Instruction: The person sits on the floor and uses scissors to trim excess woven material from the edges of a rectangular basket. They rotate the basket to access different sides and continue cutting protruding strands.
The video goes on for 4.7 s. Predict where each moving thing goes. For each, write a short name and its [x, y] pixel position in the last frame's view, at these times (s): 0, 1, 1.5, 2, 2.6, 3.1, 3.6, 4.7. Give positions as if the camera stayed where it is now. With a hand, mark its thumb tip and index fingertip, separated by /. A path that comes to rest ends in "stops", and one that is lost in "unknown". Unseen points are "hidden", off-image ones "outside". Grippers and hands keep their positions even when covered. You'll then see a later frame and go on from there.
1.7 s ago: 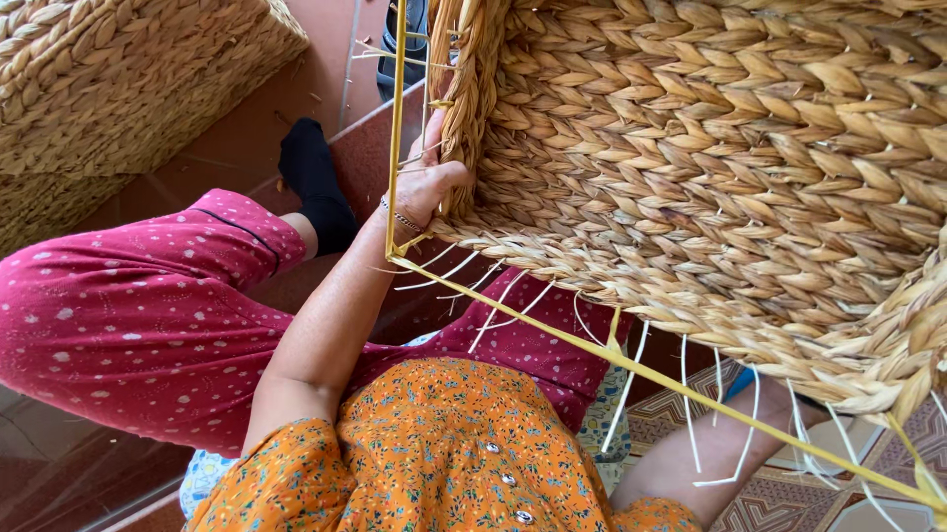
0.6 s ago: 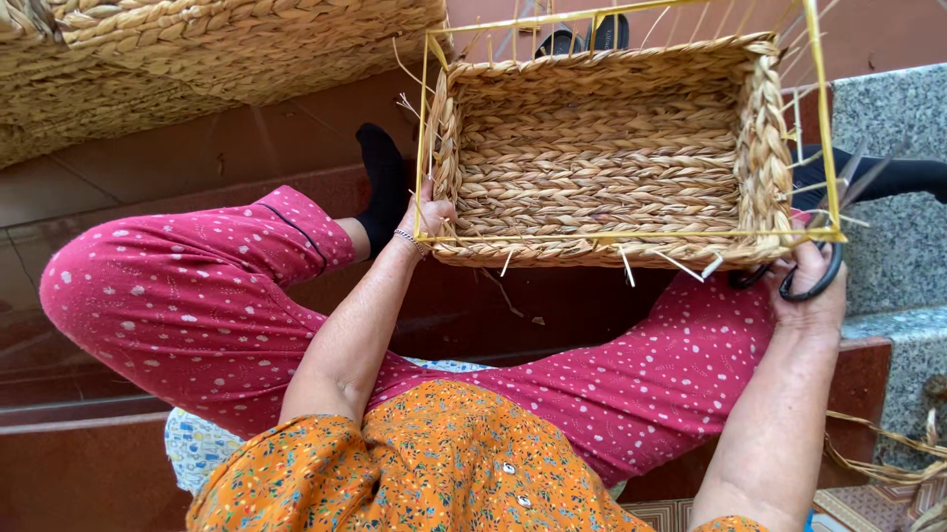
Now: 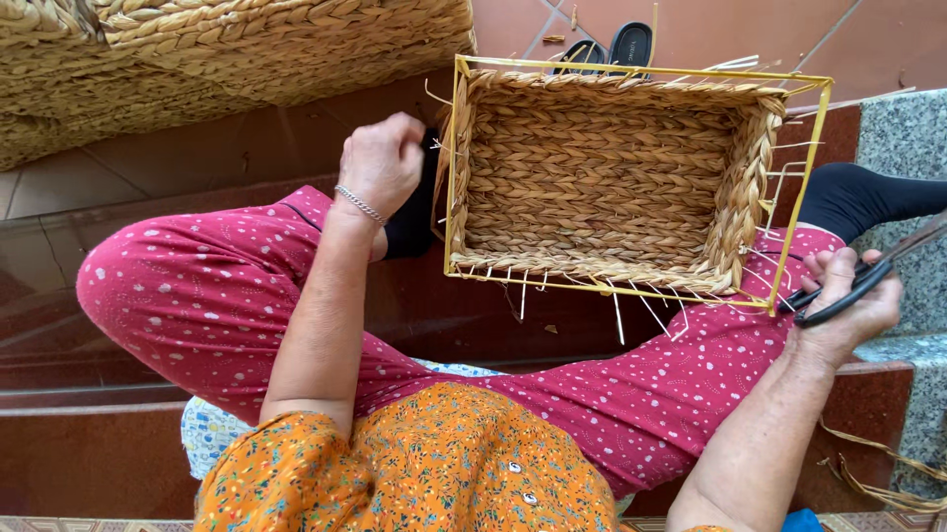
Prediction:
half-woven basket with yellow wire frame: [610, 180] [610, 180] [597, 190] [595, 186] [633, 166] [631, 188] [654, 193] [643, 210]
large black-handled scissors: [866, 275] [841, 264] [871, 226] [885, 238] [858, 332] outside [863, 230] [727, 247]
left hand: [410, 143]/[418, 136] [543, 122]/[548, 119] [466, 66]/[448, 60] [419, 62]/[436, 110] [441, 221]/[443, 241] [452, 254]/[450, 240] [456, 194]/[442, 193] [551, 163]/[577, 144]
right hand: [847, 253]/[864, 247] [798, 256]/[822, 256] [829, 232]/[851, 223] [848, 244]/[848, 229] [858, 327]/[831, 311] outside [795, 251]/[863, 228] [691, 287]/[752, 241]

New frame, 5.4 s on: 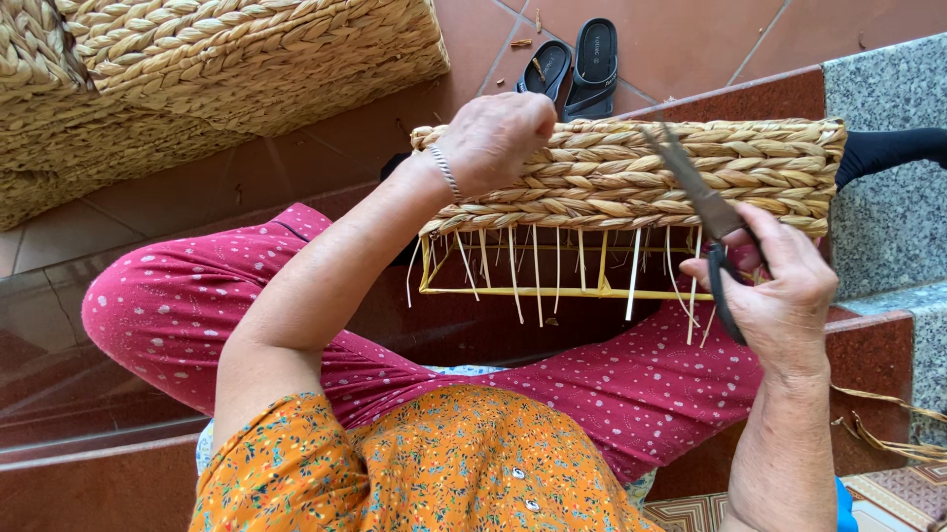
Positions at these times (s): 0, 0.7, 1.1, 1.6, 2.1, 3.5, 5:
half-woven basket with yellow wire frame: [624, 195] [625, 189] [621, 156] [609, 181] [611, 180] [609, 176] [607, 187]
large black-handled scissors: [716, 219] [910, 178] [890, 241] [823, 268] [803, 254] [657, 215] [715, 248]
left hand: [533, 135]/[536, 131] [417, 135]/[428, 139] [416, 172]/[419, 152] [423, 223]/[417, 179] [429, 208]/[419, 181] [444, 209]/[430, 182] [444, 215]/[427, 186]
right hand: [690, 259]/[745, 204] [904, 188]/[893, 169] [907, 262]/[880, 233] [793, 287]/[817, 282] [767, 289]/[815, 277] [682, 249]/[674, 209] [697, 288]/[730, 230]

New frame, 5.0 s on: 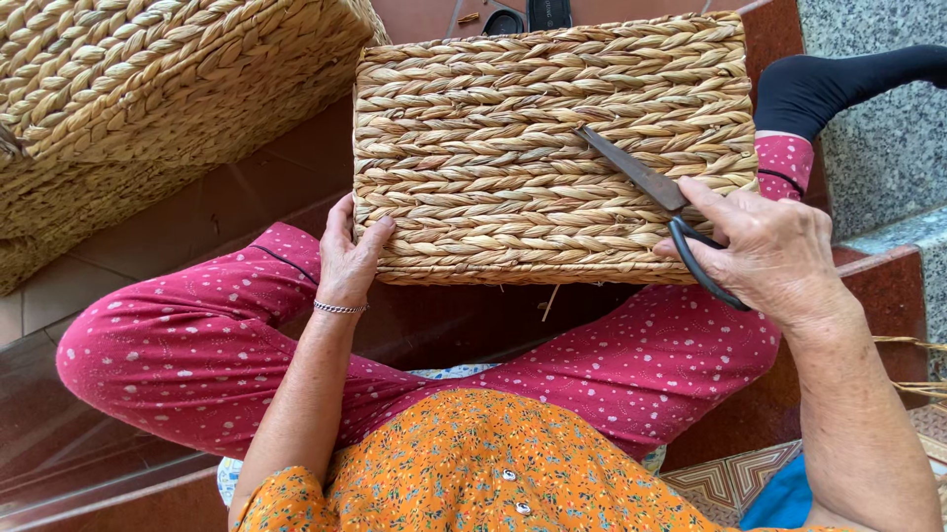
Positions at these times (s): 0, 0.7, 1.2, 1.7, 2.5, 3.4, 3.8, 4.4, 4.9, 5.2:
large black-handled scissors: [673, 202] [677, 200] [666, 199] [677, 198] [653, 192] [666, 178] [891, 169] [788, 183] [810, 189] [813, 194]
left hand: [388, 220]/[365, 190] [389, 221]/[365, 190] [389, 222]/[367, 191] [390, 221]/[368, 191] [389, 222]/[366, 190] [388, 223]/[366, 190] [381, 226]/[362, 194] [390, 227]/[366, 196] [364, 229]/[368, 213] [362, 240]/[367, 242]
right hand: [662, 249]/[686, 180] [666, 245]/[692, 176] [654, 243]/[676, 178] [669, 249]/[696, 177] [641, 236]/[666, 174] [651, 221]/[685, 151] [849, 183]/[866, 166] [745, 207]/[785, 178] [775, 226]/[809, 200] [787, 227]/[820, 202]

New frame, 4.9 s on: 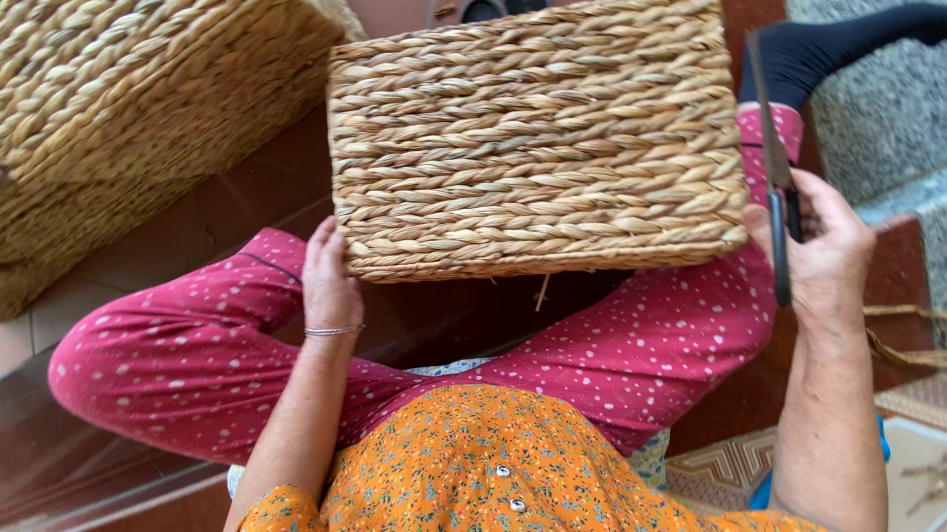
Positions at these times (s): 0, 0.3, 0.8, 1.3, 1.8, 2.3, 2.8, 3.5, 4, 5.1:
half-woven basket with yellow wire frame: [536, 140] [538, 145] [540, 127] [493, 145] [486, 145] [485, 154] [501, 162] [530, 154] [582, 155] [565, 90]
large black-handled scissors: [778, 170] [769, 181] [570, 301] [340, 330] [299, 327] [304, 312] [335, 300] [818, 205] outside [831, 332]
left hand: [335, 234]/[340, 218] [335, 245]/[341, 247] [344, 229]/[353, 230] [347, 220]/[349, 228] [349, 225]/[347, 234] [348, 232]/[343, 242] [325, 227]/[317, 223] [379, 252]/[364, 218] [355, 105]/[296, 31] [377, 149]/[330, 80]
right hand: [745, 210]/[779, 181] [757, 209]/[790, 182] [642, 320]/[633, 256] [456, 323]/[443, 250] [430, 314]/[409, 243] [424, 277]/[397, 234] [437, 281]/[425, 226] [812, 207]/[803, 189] outside/[936, 142] [784, 325]/[829, 320]

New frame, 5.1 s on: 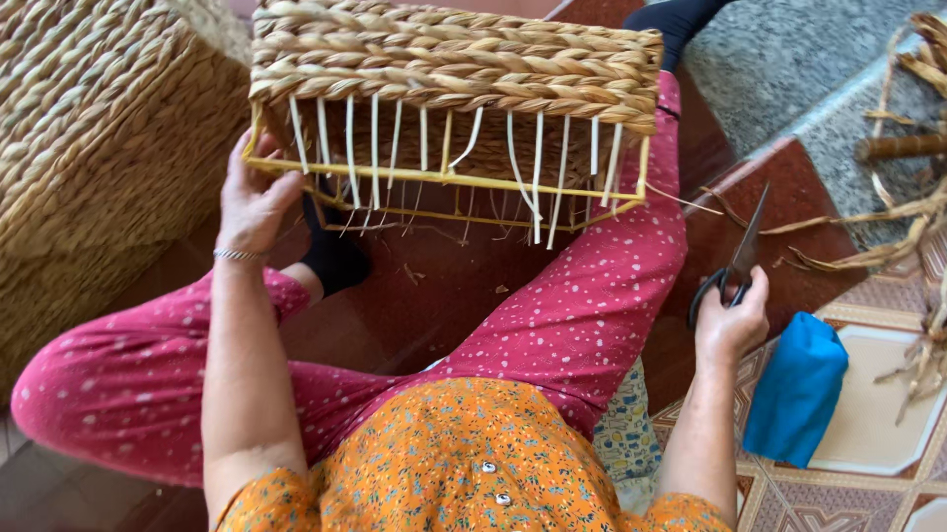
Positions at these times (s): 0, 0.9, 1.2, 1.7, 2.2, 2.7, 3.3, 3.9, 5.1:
half-woven basket with yellow wire frame: [456, 106] [465, 122] [463, 128] [456, 88] [419, 37] [581, 209] [504, 224] [485, 241] [501, 219]
large black-handled scissors: [738, 266] [710, 294] stops
left hand: [298, 176]/[253, 127] [282, 189]/[260, 179] [272, 180]/[301, 169] [361, 12]/outside [485, 17]/[490, 15] [414, 161]/[450, 186] [360, 120]/[366, 134] [343, 197]/[325, 161] [389, 213]/[378, 218]
right hand: [714, 282]/[750, 267] [606, 199]/[606, 187] [601, 214]/[600, 200] [580, 241]/[589, 224] [601, 271]/[568, 231] [600, 292]/[585, 243] [487, 341]/[501, 285] [545, 247]/[550, 224] [689, 282]/[709, 273]

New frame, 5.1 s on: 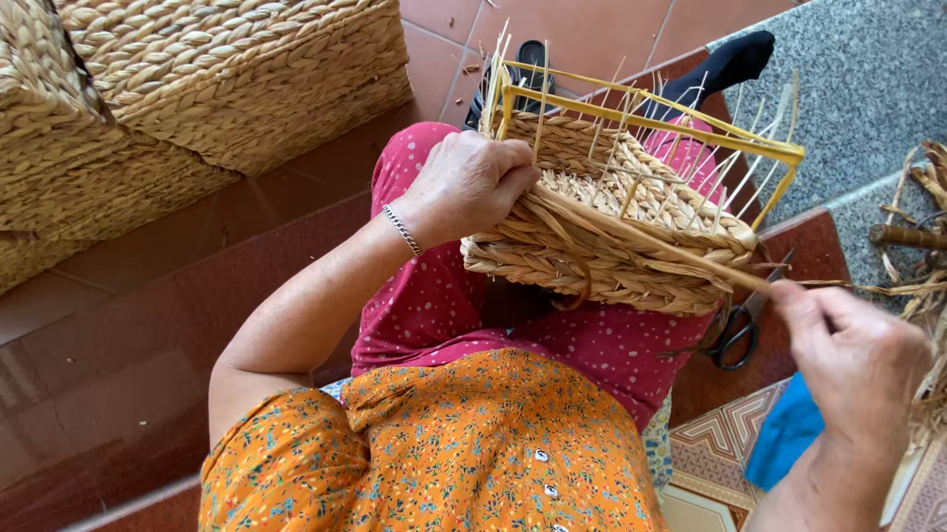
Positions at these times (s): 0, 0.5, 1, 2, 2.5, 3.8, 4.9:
half-woven basket with yellow wire frame: [621, 199] [626, 199] [642, 203] [627, 208] [610, 204] [623, 207] [630, 209]
left hand: [531, 173]/[518, 176] [527, 193]/[545, 170] [531, 173]/[540, 158] [530, 182]/[542, 160] [517, 185]/[512, 176] [527, 189]/[533, 181] [519, 169]/[522, 149]
right hand: [771, 285]/[788, 283] [583, 243]/[590, 225] [564, 265]/[575, 235] [651, 308]/[699, 258] [572, 250]/[582, 230] [585, 284]/[595, 261] [722, 248]/[732, 254]

